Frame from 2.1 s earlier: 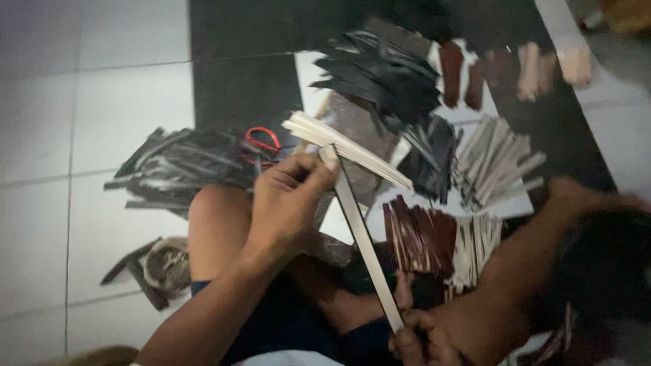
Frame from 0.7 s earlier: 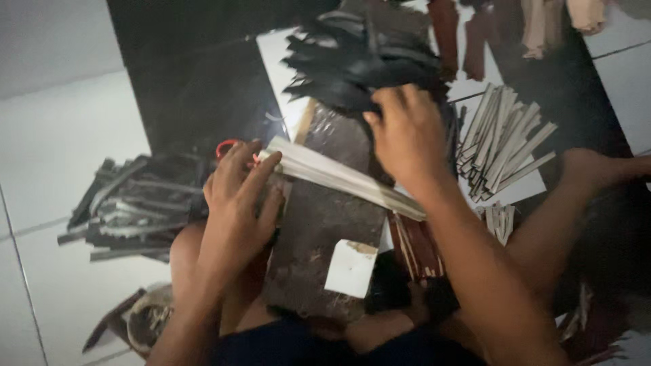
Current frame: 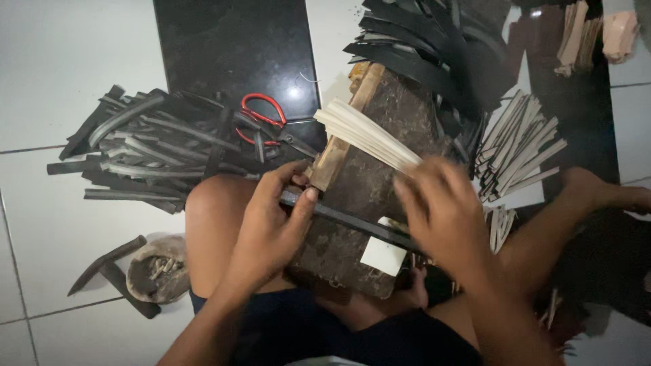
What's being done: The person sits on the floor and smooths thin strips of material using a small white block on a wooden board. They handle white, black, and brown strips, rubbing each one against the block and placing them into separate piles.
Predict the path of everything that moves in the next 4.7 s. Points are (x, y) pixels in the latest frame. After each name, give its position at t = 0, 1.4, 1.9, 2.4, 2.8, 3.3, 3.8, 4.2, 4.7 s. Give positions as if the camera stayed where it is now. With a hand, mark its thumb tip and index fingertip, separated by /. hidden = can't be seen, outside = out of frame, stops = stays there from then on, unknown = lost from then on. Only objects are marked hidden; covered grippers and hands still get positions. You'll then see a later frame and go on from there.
black strip: (354, 223) (356, 240) (354, 239) (364, 229) (365, 230) (367, 231) (385, 240) (384, 238) (358, 227)
white strip: hidden (366, 234) (366, 235) (373, 240) (373, 240) (371, 239) (386, 247) (384, 244) (360, 233)
left hand: (312, 193)/(301, 164) (318, 213)/(326, 198) (327, 213)/(327, 198) (322, 223)/(333, 211) (323, 226)/(338, 219) (344, 262)/(355, 232) (342, 266)/(361, 230) (342, 264)/(360, 229) (338, 261)/(353, 226)
right hand: (394, 189)/(400, 169) (374, 239)/(371, 234) (372, 239)/(371, 235) (380, 243)/(385, 239) (379, 243)/(384, 239) (380, 246)/(389, 240) (397, 256)/(400, 250) (391, 253)/(397, 247) (381, 248)/(388, 235)

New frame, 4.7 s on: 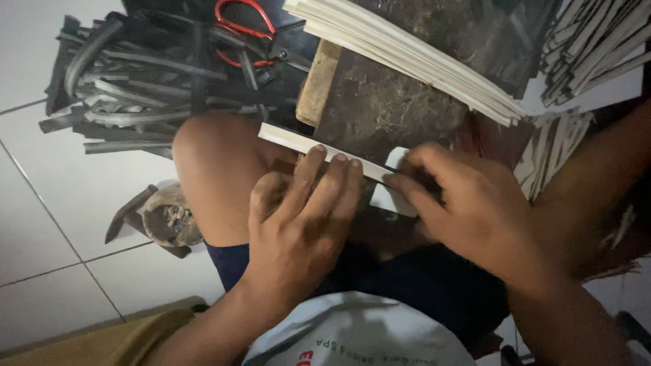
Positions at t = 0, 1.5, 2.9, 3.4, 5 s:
black strip: (366, 162) (330, 151) (320, 153) (318, 150) hidden
white strip: (368, 170) (330, 157) (319, 158) (316, 155) (636, 99)
left hand: (342, 206)/(355, 163) (355, 208)/(375, 169) (382, 228)/(412, 188) (389, 227)/(413, 188) (512, 217)/(518, 129)
right hand: (397, 185)/(406, 167) (422, 192)/(419, 178) (427, 197)/(429, 186) (417, 190)/(417, 187) (560, 197)/(561, 191)

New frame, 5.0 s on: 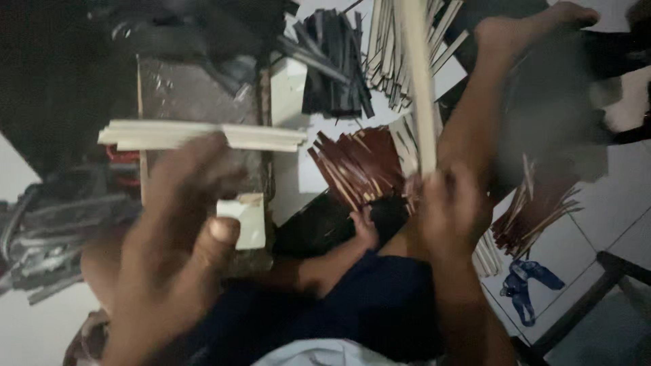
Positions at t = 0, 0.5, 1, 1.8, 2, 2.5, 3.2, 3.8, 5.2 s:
white strip: (421, 86) (413, 40) hidden hidden hidden hidden hidden hidden hidden
black strip: hidden hidden hidden (225, 227) (229, 230) (215, 233) (214, 233) (209, 233) (224, 220)
white strip: hidden hidden hidden hidden hidden (213, 127) (236, 224) (232, 225) (226, 227)
left hand: (226, 216)/(214, 157) (192, 256)/(199, 235) (173, 239)/(175, 221) (195, 237)/(182, 210) (215, 240)/(200, 212) (174, 233)/(161, 215) (177, 225)/(173, 214) (176, 215)/(171, 212) (205, 257)/(195, 220)
right hand: (422, 177)/(424, 172) (406, 84)/(398, 88) (238, 33)/(239, 6) (271, 211)/(257, 194) (223, 132)/(212, 112) (226, 139)/(217, 123) (257, 223)/(261, 222) (250, 222)/(258, 226) (237, 228)/(249, 220)

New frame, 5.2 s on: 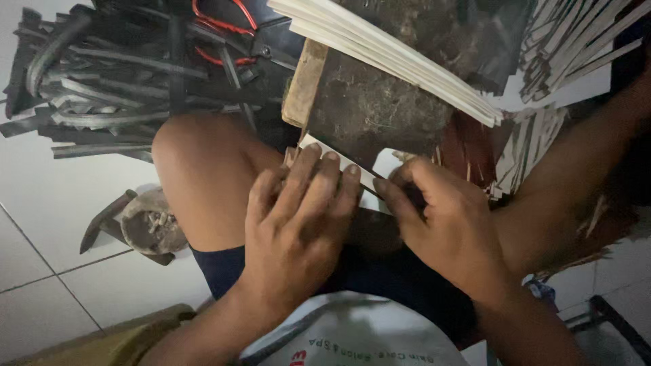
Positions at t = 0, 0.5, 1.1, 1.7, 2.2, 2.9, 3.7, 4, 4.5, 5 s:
black strip: (374, 174) (351, 155) (360, 163) (348, 150) (341, 147) (331, 143) (313, 135) (310, 135) (309, 137) (327, 133)
white strip: (374, 183) (349, 161) (359, 170) (345, 156) (337, 153) (328, 149) (310, 141) (308, 141) (306, 142) (323, 137)
left hand: (342, 208)/(352, 166) (326, 193)/(339, 153) (326, 191)/(349, 163) (343, 200)/(362, 161) (346, 204)/(369, 168) (365, 223)/(390, 186) (366, 216)/(388, 183) (370, 215)/(400, 189) (372, 216)/(400, 190) (385, 251)/(396, 219)
right hand: (380, 187)/(394, 182) (361, 168)/(373, 154) (400, 190)/(402, 179) (381, 178)/(391, 165) (413, 201)/(418, 191) (409, 201)/(411, 187) (416, 201)/(417, 187) (414, 201)/(417, 189) (412, 200)/(413, 199) (411, 204)/(411, 198)

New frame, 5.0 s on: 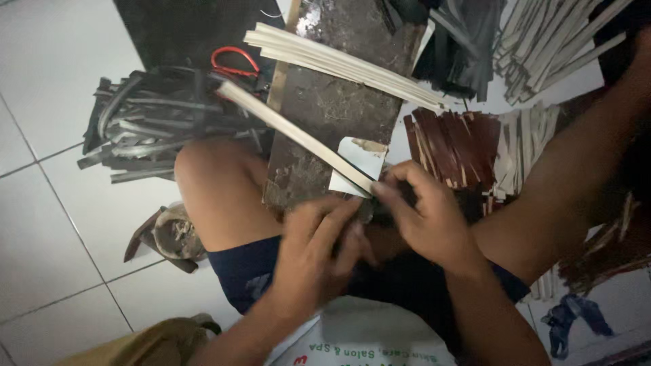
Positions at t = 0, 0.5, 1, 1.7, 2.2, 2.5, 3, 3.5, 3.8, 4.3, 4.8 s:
black strip: (301, 133) (346, 164) (393, 197) hidden hidden hidden hidden hidden hidden hidden hidden
white strip: (298, 137) (340, 166) (386, 199) (598, 3) hidden hidden hidden hidden hidden hidden hidden
black strip: hidden hidden hidden hidden hidden hidden (334, 151) (335, 159) (337, 161) (332, 168) (321, 167)
white strip: hidden hidden hidden hidden hidden hidden hidden hidden (380, 82) (348, 163) (340, 164)
left hand: (358, 231)/(360, 198) (367, 213)/(370, 217) (355, 123)/(354, 143) (309, 153)/(315, 141) (308, 127)/(310, 107) (277, 148)/(278, 130) (275, 138)/(262, 115) (281, 142)/(276, 125) (280, 145)/(282, 132) (281, 145)/(287, 135) (282, 142)/(279, 130)
right hand: (379, 189)/(383, 186) (403, 253)/(403, 257) (424, 281)/(419, 285) (551, 73)/(548, 79) outside outside (386, 189)/(371, 166) (364, 71)/(363, 57) (393, 109)/(386, 87) (364, 164)/(364, 167) (355, 163)/(357, 170)

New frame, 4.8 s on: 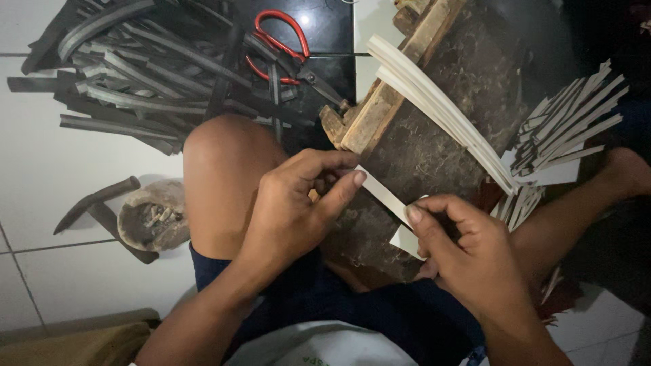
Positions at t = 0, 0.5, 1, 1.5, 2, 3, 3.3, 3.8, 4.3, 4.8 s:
black strip: (399, 221) (398, 220) (403, 206) (403, 206) (418, 217) (388, 193) (388, 196) (382, 193) (378, 190) (360, 174)
white strip: (407, 217) (405, 215) (405, 216) (402, 214) (415, 224) (386, 197) (385, 202) (378, 199) (375, 196) (357, 179)
left hand: (360, 178)/(354, 159) (356, 171)/(355, 161) (353, 191)/(373, 183) (373, 233)/(385, 201) (377, 233)/(396, 203) (366, 234)/(386, 197) (373, 237)/(394, 200) (371, 233)/(395, 204) (371, 244)/(405, 215) (367, 241)/(389, 206)
right hand: (414, 215)/(406, 218) (411, 217)/(417, 214) (407, 219)/(415, 221) (406, 219)/(417, 216) (425, 235)/(428, 232) (402, 208)/(411, 196) (424, 233)/(432, 223) (428, 234)/(428, 227) (429, 234)/(428, 229) (406, 218)/(414, 203)

